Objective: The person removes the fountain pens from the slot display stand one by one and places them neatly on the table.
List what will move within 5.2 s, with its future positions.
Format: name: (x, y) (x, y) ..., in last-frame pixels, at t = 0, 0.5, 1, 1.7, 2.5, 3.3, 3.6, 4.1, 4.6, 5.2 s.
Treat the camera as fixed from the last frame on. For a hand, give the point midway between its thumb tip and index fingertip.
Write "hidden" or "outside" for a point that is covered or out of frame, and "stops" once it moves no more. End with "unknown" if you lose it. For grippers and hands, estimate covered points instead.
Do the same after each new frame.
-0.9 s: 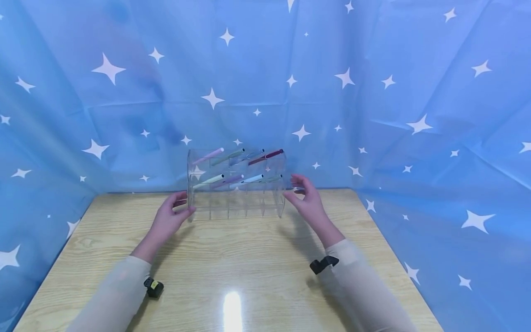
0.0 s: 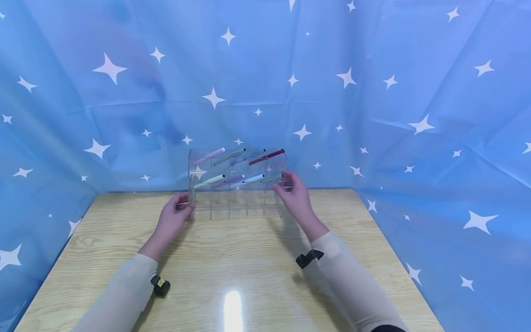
gray-teal fountain pen: (271, 179) (271, 179) (269, 179) (270, 176) (286, 174) (274, 192) (259, 203) (236, 221) (226, 228) (215, 237)
right hand: (283, 179) (277, 177) (274, 177) (273, 177) (291, 171) (280, 185) (267, 193) (245, 206) (234, 213) (222, 222)

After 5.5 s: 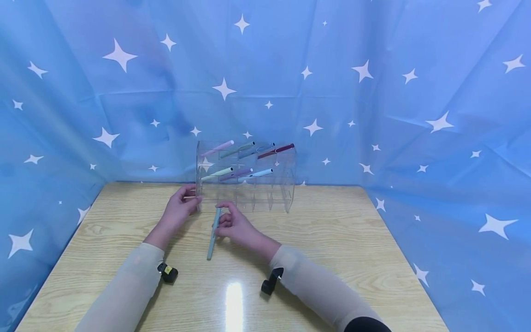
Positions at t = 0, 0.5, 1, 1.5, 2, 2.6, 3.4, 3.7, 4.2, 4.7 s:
gray-teal fountain pen: (214, 233) (209, 235) (204, 238) (204, 241) stops
right hand: (222, 219) (216, 220) (212, 222) (212, 225) (213, 225) (215, 226) (246, 198) (264, 187) (273, 172) (263, 172)

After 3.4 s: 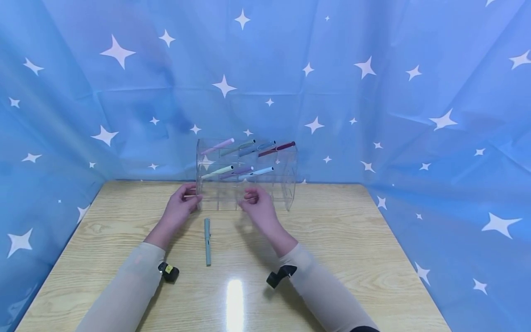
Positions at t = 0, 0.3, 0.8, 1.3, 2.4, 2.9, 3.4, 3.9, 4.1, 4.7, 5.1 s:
light blue fountain pen: (257, 172) (257, 172) (257, 172) (256, 173) (263, 167) (271, 167) (275, 175) (262, 189) (258, 195) (253, 205) (251, 211)
right hand: (247, 197) (265, 186) (273, 171) (264, 170) (271, 167) (278, 166) (282, 173) (269, 188) (266, 192) (263, 196) (260, 196)

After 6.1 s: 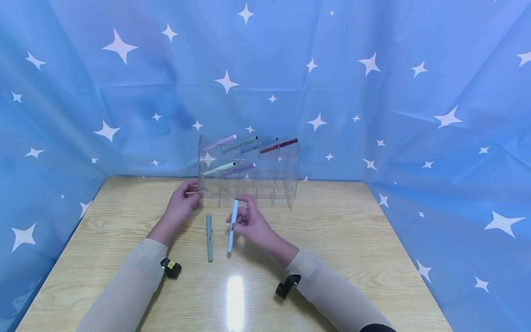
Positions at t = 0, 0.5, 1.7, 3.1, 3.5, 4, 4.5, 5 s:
light blue fountain pen: (233, 226) (227, 229) (220, 234) (213, 238) stops
right hand: (240, 212) (233, 215) (224, 220) (228, 217) (245, 193) (257, 172) (252, 166) (246, 168)

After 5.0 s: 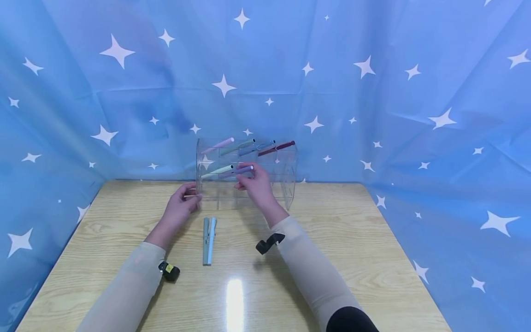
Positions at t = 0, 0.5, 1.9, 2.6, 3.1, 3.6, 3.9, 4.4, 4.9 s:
purple fountain pen: (237, 172) (237, 171) (255, 175) (253, 184) (256, 189) (252, 195) (249, 199) (244, 205) (234, 219)
right hand: (244, 171) (241, 170) (261, 172) (260, 182) (263, 180) (262, 181) (258, 184) (250, 191) (238, 205)

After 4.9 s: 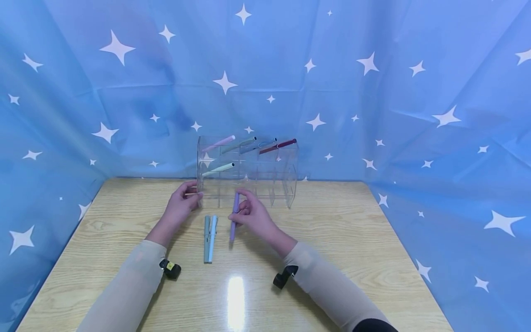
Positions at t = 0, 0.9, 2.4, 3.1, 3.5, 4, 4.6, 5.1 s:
purple fountain pen: (235, 218) (221, 234) stops
right hand: (239, 204) (223, 221) (224, 223) (231, 202) (239, 175) (231, 167) (223, 166) (219, 169)

